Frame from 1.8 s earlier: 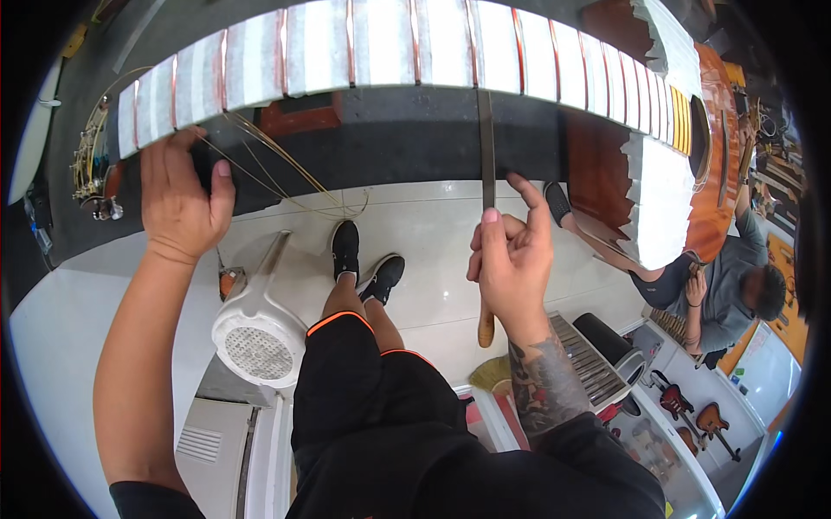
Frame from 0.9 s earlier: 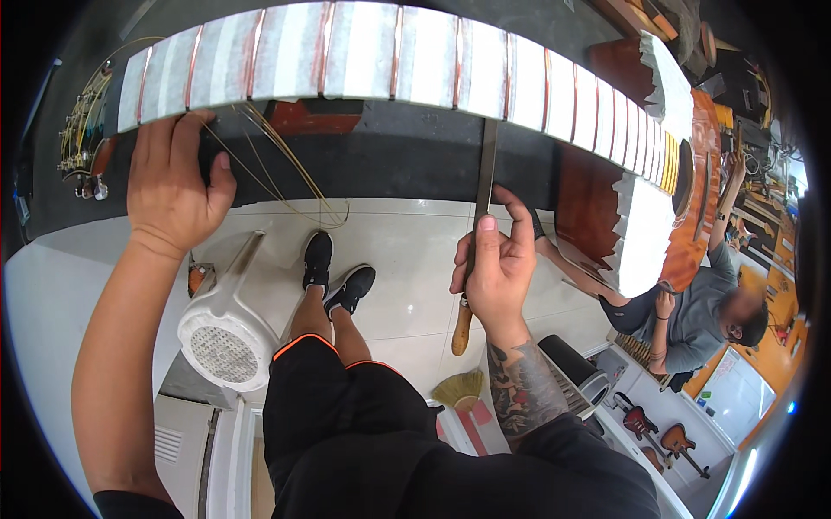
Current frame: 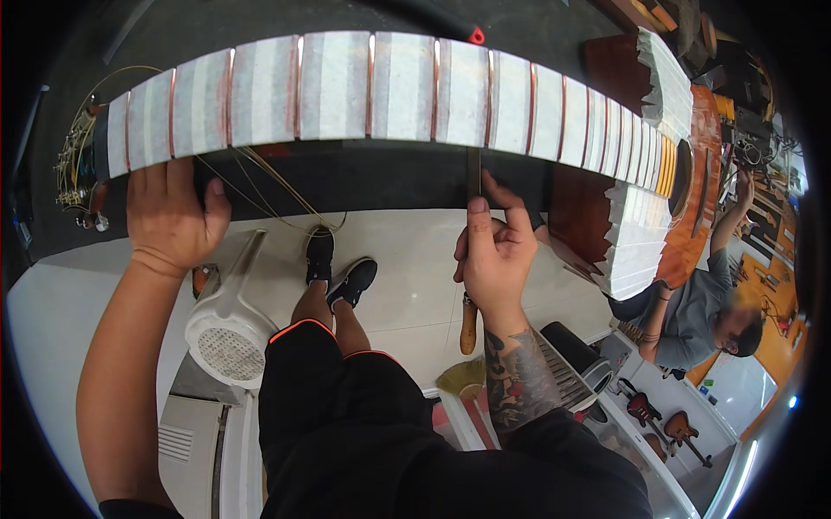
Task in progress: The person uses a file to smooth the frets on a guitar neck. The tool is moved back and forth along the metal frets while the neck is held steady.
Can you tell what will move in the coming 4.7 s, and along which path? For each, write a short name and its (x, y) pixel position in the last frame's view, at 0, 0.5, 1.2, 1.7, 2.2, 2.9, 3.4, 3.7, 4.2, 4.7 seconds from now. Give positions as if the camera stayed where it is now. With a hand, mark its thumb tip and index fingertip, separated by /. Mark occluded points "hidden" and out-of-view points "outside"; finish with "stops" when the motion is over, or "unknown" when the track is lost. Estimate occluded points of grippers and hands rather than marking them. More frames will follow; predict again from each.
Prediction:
metal file with wooden handle: (474, 188) (469, 189) (473, 177) (466, 193) (478, 331) (462, 255) (465, 176) (455, 217) (500, 156) (471, 275)
left hand: (211, 181)/(191, 137) (205, 178)/(185, 133) (201, 170)/(182, 128) (211, 175)/(198, 135) (219, 166)/(204, 132) (436, 156)/(436, 49) (434, 151)/(443, 65) (430, 149)/(439, 66) (427, 150)/(438, 62) (461, 152)/(479, 68)
right hand: (472, 200)/(474, 178) (472, 200)/(474, 173) (475, 192)/(471, 167) (464, 210)/(470, 184) (464, 385)/(488, 355) (446, 330)/(476, 288) (437, 268)/(475, 208) (432, 305)/(465, 259) (465, 254)/(515, 191) (448, 352)/(484, 314)

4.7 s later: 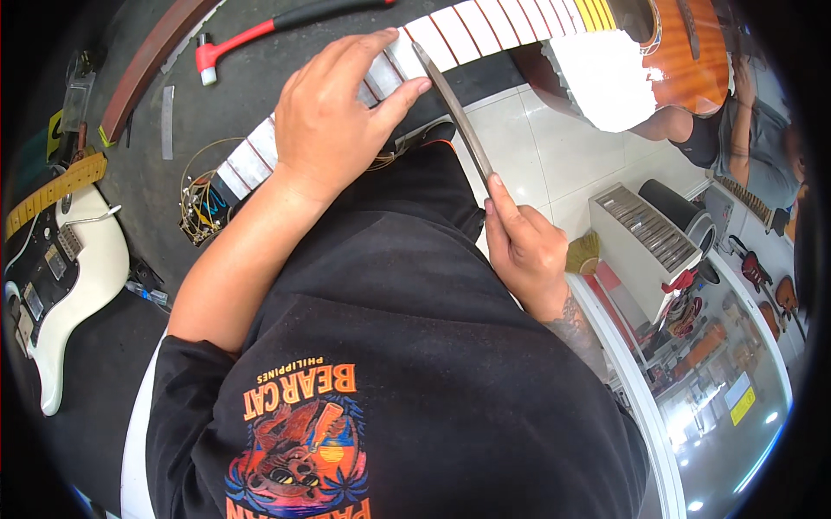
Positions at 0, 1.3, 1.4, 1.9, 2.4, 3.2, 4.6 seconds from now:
metal file with wooden handle: (476, 151) (487, 156) (463, 101) (491, 138) (491, 165) (430, 45) (488, 153)
right hand: (489, 210)/(490, 173) (497, 207)/(495, 174) (473, 164)/(472, 122) (499, 193)/(503, 155) (498, 216)/(502, 183) (453, 105)/(445, 56) (499, 209)/(499, 172)

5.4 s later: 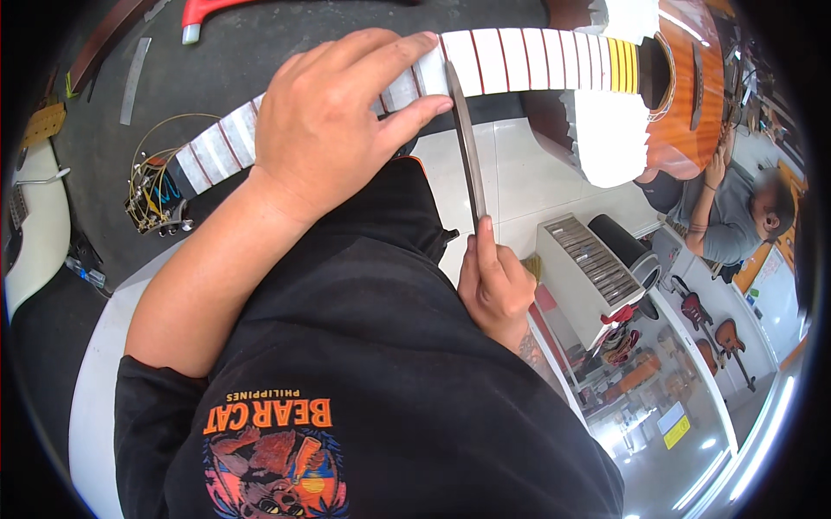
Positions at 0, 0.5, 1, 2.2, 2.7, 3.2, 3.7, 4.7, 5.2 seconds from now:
metal file with wooden handle: (475, 191) (474, 192) (471, 188) (447, 83) (447, 108) (469, 182) (454, 204) (421, 69) (421, 86)
left hand: (429, 106)/(425, 48) (430, 107)/(424, 47) (427, 105)/(423, 51) (421, 98)/(419, 42) (419, 98)/(418, 40) (419, 100)/(415, 36) (406, 105)/(403, 32) (404, 117)/(396, 41) (398, 120)/(398, 39)
right hand: (466, 234)/(477, 202) (469, 235)/(481, 203) (467, 235)/(478, 202) (455, 188)/(469, 142) (444, 183)/(459, 136) (470, 235)/(484, 196) (462, 257)/(471, 217) (433, 150)/(444, 88) (433, 155)/(444, 93)

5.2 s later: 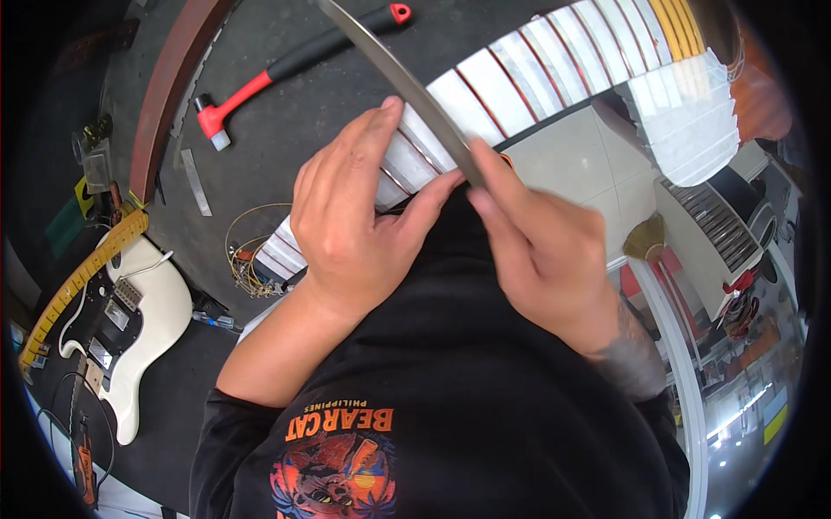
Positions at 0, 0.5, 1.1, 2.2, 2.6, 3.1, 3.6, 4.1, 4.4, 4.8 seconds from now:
metal file with wooden handle: (448, 135) (590, 227) (553, 212) (527, 203) (537, 219) (483, 146) (603, 205) (551, 231) (533, 208) (546, 137)
left hand: (442, 172)/(395, 100) (446, 167)/(399, 101) (449, 155)/(398, 91) (443, 162)/(402, 96) (441, 163)/(401, 97) (437, 161)/(395, 98) (439, 159)/(398, 98) stops
right hand: (487, 205)/(473, 141) (586, 287)/(580, 225) (560, 279)/(558, 230) (535, 258)/(525, 214) (545, 273)/(539, 237) (514, 221)/(496, 166) (574, 287)/(580, 250) (556, 286)/(555, 259) (541, 263)/(535, 229) (549, 214)/(541, 145)

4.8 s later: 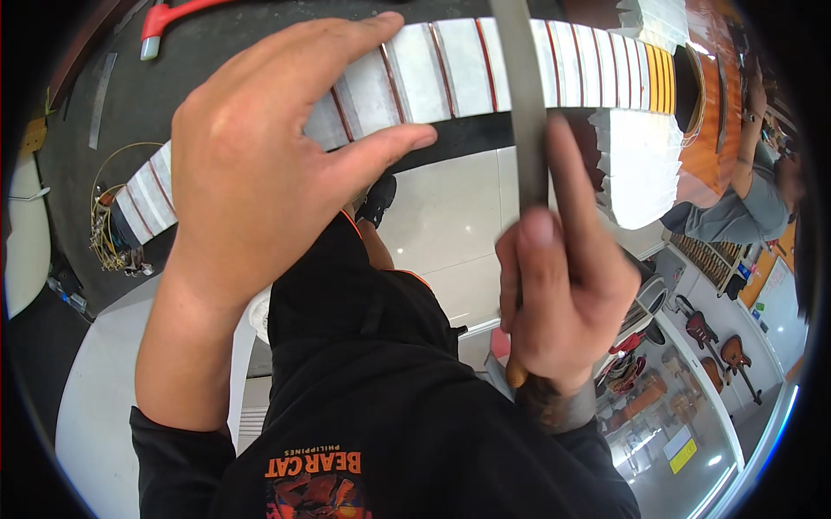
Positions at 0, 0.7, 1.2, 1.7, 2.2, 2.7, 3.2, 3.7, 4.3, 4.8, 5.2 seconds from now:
metal file with wooden handle: (530, 127) (462, 251) (459, 217) (421, 50) (437, 124) (487, 258) (487, 271) (481, 134) (483, 142) (491, 264) (482, 166)
left hand: (395, 128)/(399, 24) (392, 132)/(392, 28) (380, 129)/(383, 27) (372, 130)/(374, 27) (377, 135)/(380, 29) (386, 136)/(383, 30) (402, 120)/(398, 32) (414, 127)/(387, 30) (417, 129)/(390, 32) stops
right hand: (509, 216)/(518, 136) (460, 310)/(469, 268) (456, 283)/(468, 230) (443, 173)/(440, 84) (448, 232)/(451, 150) (484, 324)/(506, 281) (478, 334)/(492, 303) (474, 241)/(486, 169) (469, 245)/(485, 177) (480, 330)/(495, 299) (473, 260)/(492, 193)

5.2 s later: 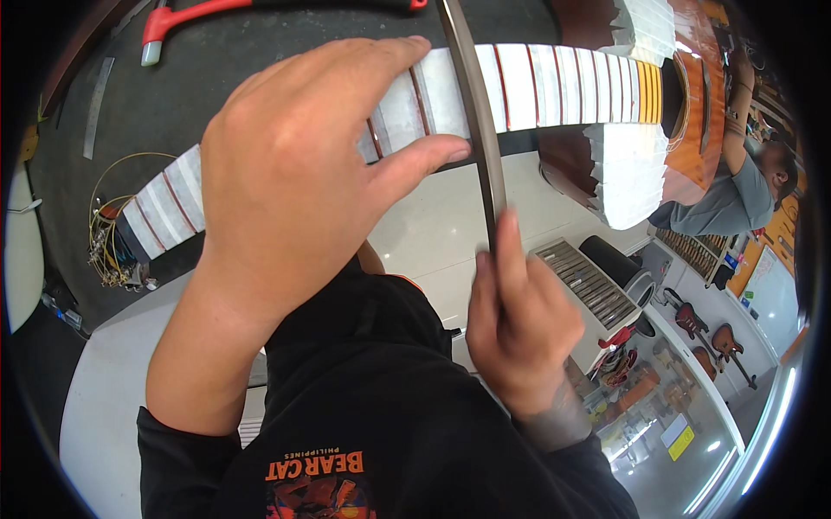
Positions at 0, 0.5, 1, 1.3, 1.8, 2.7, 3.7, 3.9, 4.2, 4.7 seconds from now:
metal file with wooden handle: (491, 179) (501, 249) (489, 275) (494, 226) (492, 266) (494, 135) (462, 283) (464, 239) (437, 86) (437, 75)
left hand: (432, 147)/(420, 52) (430, 145)/(418, 51) (451, 143)/(441, 48) (432, 140)/(426, 48) (424, 141)/(419, 52) (420, 137)/(406, 48) (408, 146)/(394, 37) (405, 154)/(395, 44) (400, 154)/(396, 53) (401, 147)/(399, 46)
right hand: (481, 266)/(503, 205) (487, 307)/(509, 274) (477, 329)/(494, 303) (484, 300)/(500, 255) (481, 317)/(498, 283) (485, 234)/(507, 168) (471, 342)/(484, 307) (473, 300)/(488, 250) (455, 200)/(462, 123) (450, 194)/(462, 118)

